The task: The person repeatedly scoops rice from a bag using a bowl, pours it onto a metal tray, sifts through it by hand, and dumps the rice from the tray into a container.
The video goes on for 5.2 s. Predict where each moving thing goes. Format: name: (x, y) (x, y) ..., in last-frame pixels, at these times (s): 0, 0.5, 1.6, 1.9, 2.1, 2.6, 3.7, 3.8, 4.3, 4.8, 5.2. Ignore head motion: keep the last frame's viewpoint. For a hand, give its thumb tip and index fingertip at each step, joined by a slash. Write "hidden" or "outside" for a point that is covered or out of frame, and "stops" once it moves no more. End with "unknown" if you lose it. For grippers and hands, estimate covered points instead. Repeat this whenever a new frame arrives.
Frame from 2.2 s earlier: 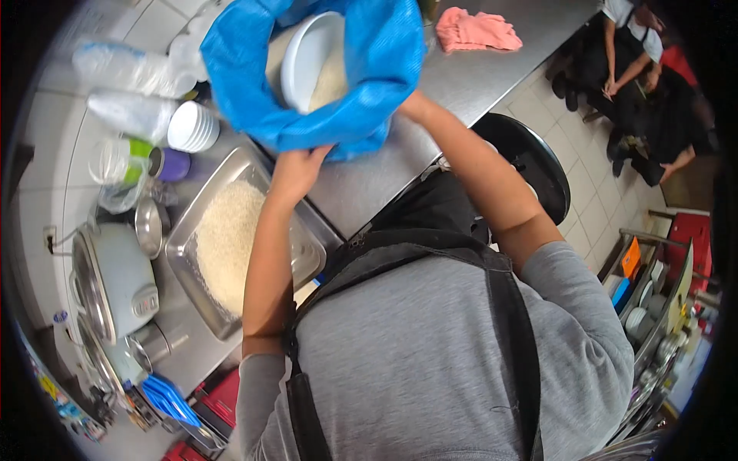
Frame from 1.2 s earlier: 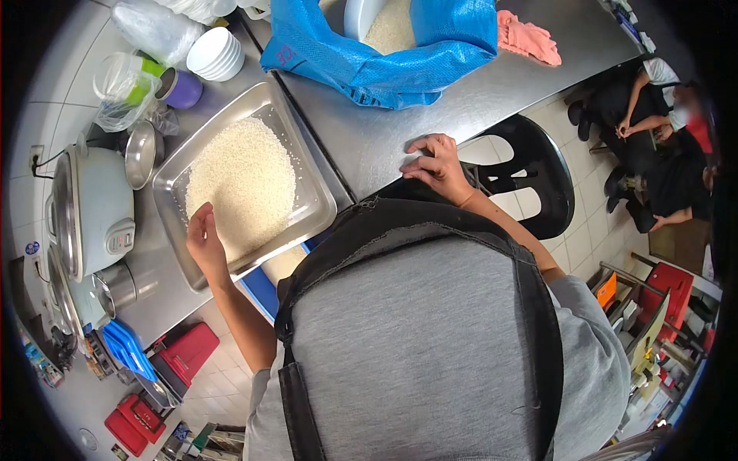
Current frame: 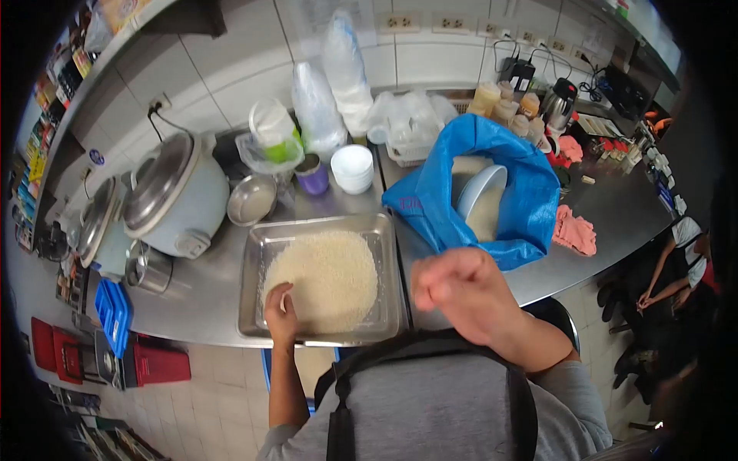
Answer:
rectangular metal tray: (321, 279) (321, 279) (343, 284) stops
left hand: (286, 296)/(290, 286) (266, 288)/(265, 278) (336, 262)/(328, 242) (317, 271)/(303, 252) (356, 270)/(336, 250) (360, 308)/(365, 290) (400, 311)/(407, 295) (390, 298)/(398, 284) (347, 305)/(339, 284) (376, 254)/(377, 236) (383, 300)/(389, 285)
right hand: (433, 308)/(420, 295) (399, 323)/(393, 316) (430, 330)/(416, 300) stops

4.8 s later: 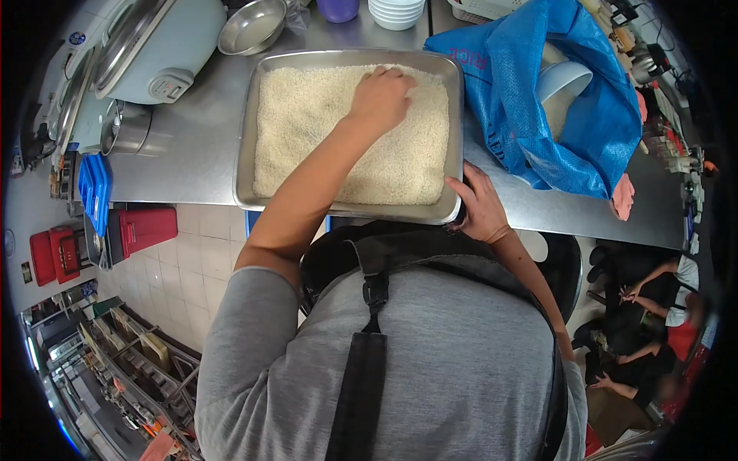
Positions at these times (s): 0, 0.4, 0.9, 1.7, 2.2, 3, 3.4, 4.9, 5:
rectangular metal tray: (349, 136) (351, 134) (353, 132) (350, 135) (349, 136) (262, 187) (210, 263) (240, 239) (239, 244)
left hand: (407, 106)/(414, 84) (403, 167)/(415, 150) (316, 93)/(303, 74) (314, 139)/(318, 118) (323, 150)/(332, 133) (205, 258)/(204, 253) (217, 339)/(216, 336) (213, 260)/(210, 257) (215, 274)/(210, 267)
right hand: (450, 221)/(447, 177) (450, 223)/(447, 178) (453, 222)/(447, 177) (450, 222)/(447, 177) (447, 222)/(446, 177) (444, 216)/(452, 171) (446, 207)/(447, 173) (450, 195)/(444, 177) (450, 195)/(445, 177)

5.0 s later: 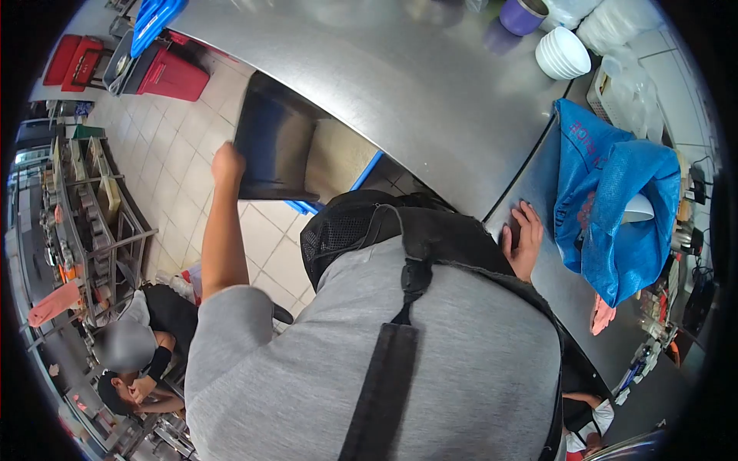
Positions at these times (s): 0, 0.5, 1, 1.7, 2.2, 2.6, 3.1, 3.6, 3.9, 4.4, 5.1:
rectangular metal tray: (277, 141) (264, 163) (253, 168) (325, 100) (397, 89) stops
blue plastic bin: (338, 161) (338, 161) (338, 161) (338, 161) (338, 161) (308, 159) (314, 156) (314, 157) (318, 165) (326, 171) (316, 174)
left hand: (231, 155)/(229, 145) (216, 210)/(215, 188) (187, 216)/(182, 196) (235, 150)/(237, 147) (278, 166)/(282, 167) (320, 207)/(321, 208) (320, 203)/(320, 204) (290, 203)/(288, 204) (303, 224)/(300, 222) (296, 229)/(308, 229) (199, 138)/(185, 142)
right hand: (509, 226)/(516, 210) (510, 226)/(513, 212) (513, 229)/(514, 216) (519, 237)/(518, 228) (548, 291)/(541, 280) (567, 292)/(548, 284) (568, 290)/(555, 276) (567, 287)/(550, 275) (565, 286)/(548, 274) (570, 281)/(554, 269) (557, 291)/(549, 278)

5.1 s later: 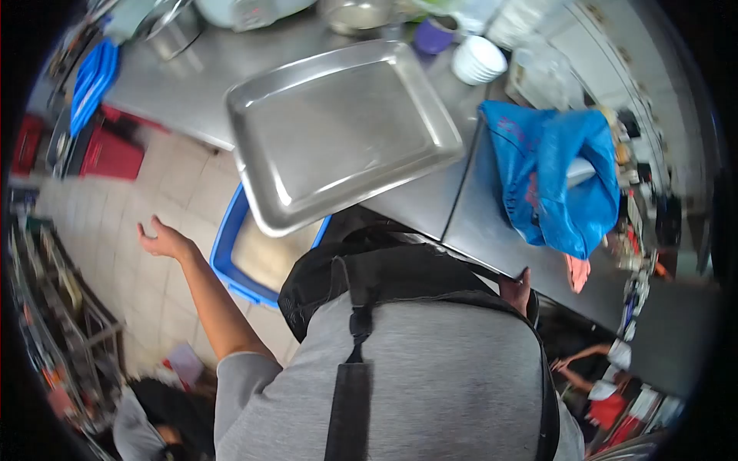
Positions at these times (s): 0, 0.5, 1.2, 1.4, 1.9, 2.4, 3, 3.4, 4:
blue woven rice bag: (556, 175) (556, 175) (577, 175) (585, 186) (583, 198) (564, 190) (549, 174) (550, 176) (551, 181)
large white bowl: (579, 172) (579, 172) (579, 172) (579, 172) (566, 183) (574, 184) (560, 165) (539, 158) (519, 105)
rectangular metal tray: (340, 133) (371, 136) (399, 164) (379, 155) (410, 156) stops
left hand: (155, 216)/(141, 223) (272, 123)/(277, 100) (323, 119)/(336, 95) (306, 106)/(317, 83) (580, 165)/(586, 160) (586, 168)/(592, 170) (580, 152)/(581, 146) (563, 145)/(551, 143) (534, 67)/(520, 70)
right hand: (529, 269)/(517, 261) (531, 291)/(530, 289) (596, 235)/(593, 225) (593, 245)/(592, 231) (579, 275)/(564, 253) (551, 274)/(549, 262) (526, 232)/(561, 236) (533, 226)/(565, 232) (533, 225)/(564, 230)

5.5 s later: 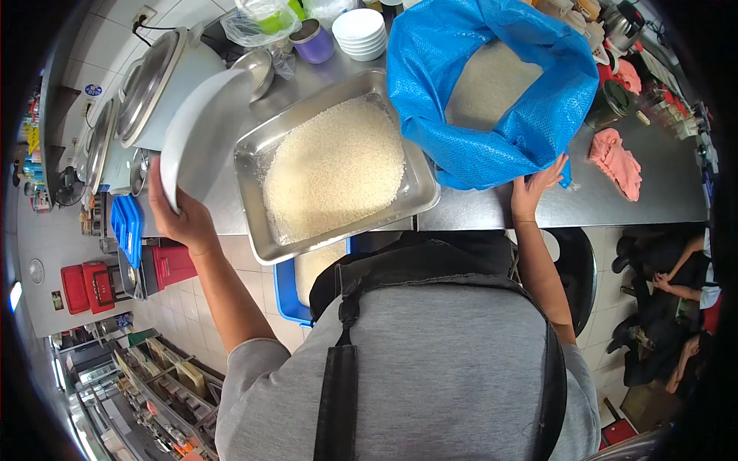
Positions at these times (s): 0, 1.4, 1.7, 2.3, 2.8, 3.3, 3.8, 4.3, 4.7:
large white bowl: (202, 136) (490, 88) (484, 87) stops
left hand: (167, 175)/(152, 160) (471, 65)/(472, 46) (279, 126)/(277, 109) (395, 149)/(390, 122) (305, 152)/(299, 132) (337, 153)/(321, 132) (360, 197)/(366, 171) (350, 219)/(357, 184) (387, 165)/(398, 142)
right hand: (510, 164)/(556, 146) (516, 176)/(551, 154) (534, 177)/(558, 163) stops

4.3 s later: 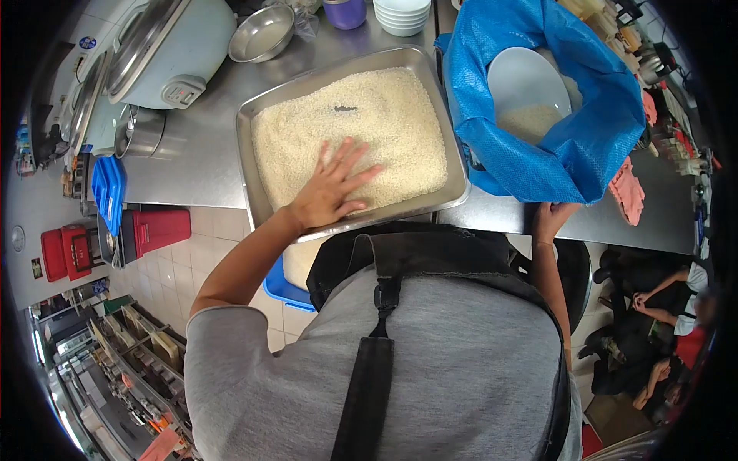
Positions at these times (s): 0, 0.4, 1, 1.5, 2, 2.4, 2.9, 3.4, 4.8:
left hand: (369, 206)/(381, 168) (415, 152)/(432, 130) (437, 155)/(433, 130) (325, 161)/(329, 148) (364, 158)/(373, 154) (380, 168)/(388, 166) (388, 173)/(390, 168) (375, 163)/(376, 159) (372, 181)/(385, 181)

